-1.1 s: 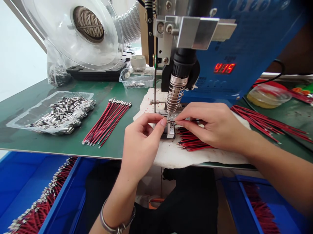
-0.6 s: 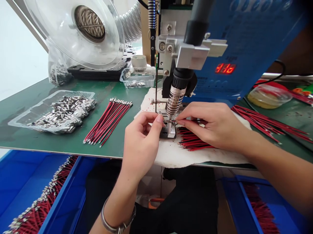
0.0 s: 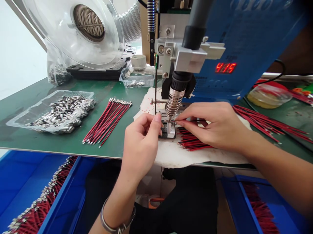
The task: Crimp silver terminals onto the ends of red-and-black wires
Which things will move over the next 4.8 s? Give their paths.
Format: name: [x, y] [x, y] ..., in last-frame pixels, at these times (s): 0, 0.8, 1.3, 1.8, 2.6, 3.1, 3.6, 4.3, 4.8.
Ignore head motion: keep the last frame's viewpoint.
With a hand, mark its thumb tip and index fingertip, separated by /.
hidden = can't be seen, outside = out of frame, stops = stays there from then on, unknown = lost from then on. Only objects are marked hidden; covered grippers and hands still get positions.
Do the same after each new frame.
red-and-black wire with silver terminal: [193, 120] [198, 119] [170, 173] [113, 139] [98, 121] hidden hidden hidden hidden
red-and-black wire: hidden hidden hidden hidden hidden [198, 126] [197, 126] [198, 126] [194, 118]
silver terminal: hidden hidden hidden hidden hidden hidden [86, 96] [164, 118] [167, 118]
left hand: [162, 115]/[161, 133] [155, 113]/[157, 130] [177, 163]/[188, 170] [121, 137]/[120, 142] [114, 107]/[103, 116] [83, 109]/[74, 115] [92, 100]/[82, 97] [163, 117]/[159, 120] [166, 118]/[163, 120]
right hand: [182, 122]/[178, 124] [183, 122]/[182, 125] [173, 174]/[168, 178] [189, 131]/[186, 133] [192, 131]/[187, 134] [190, 129]/[185, 130] [191, 128]/[186, 129] [191, 127]/[188, 130] [184, 120]/[180, 121]

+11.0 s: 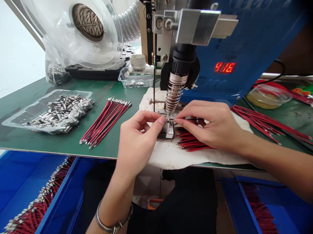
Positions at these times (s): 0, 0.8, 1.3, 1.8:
left hand: [166, 118]/[162, 121] [159, 112]/[159, 125] stops

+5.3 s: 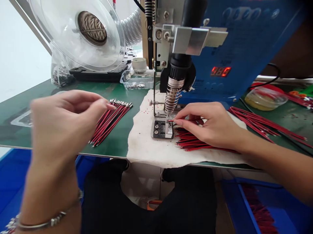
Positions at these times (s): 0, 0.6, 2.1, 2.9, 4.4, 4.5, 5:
silver terminal: hidden [158, 112] [165, 119] stops

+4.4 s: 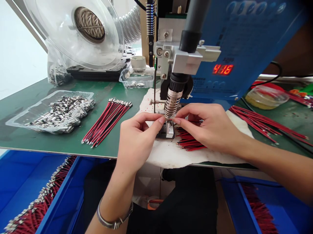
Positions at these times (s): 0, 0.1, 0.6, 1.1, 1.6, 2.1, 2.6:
left hand: [166, 118]/[163, 120] [166, 118]/[163, 120] [167, 118]/[163, 121] [167, 119]/[163, 122] [160, 112]/[158, 126] stops

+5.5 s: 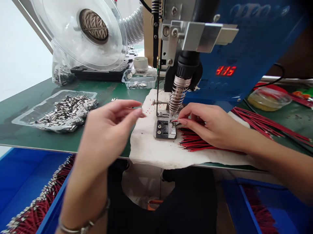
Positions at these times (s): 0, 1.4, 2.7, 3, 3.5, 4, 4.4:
silver terminal: [140, 108] [170, 119] stops
left hand: [146, 111]/[143, 107] [170, 117]/[167, 117] [169, 118]/[166, 120] stops

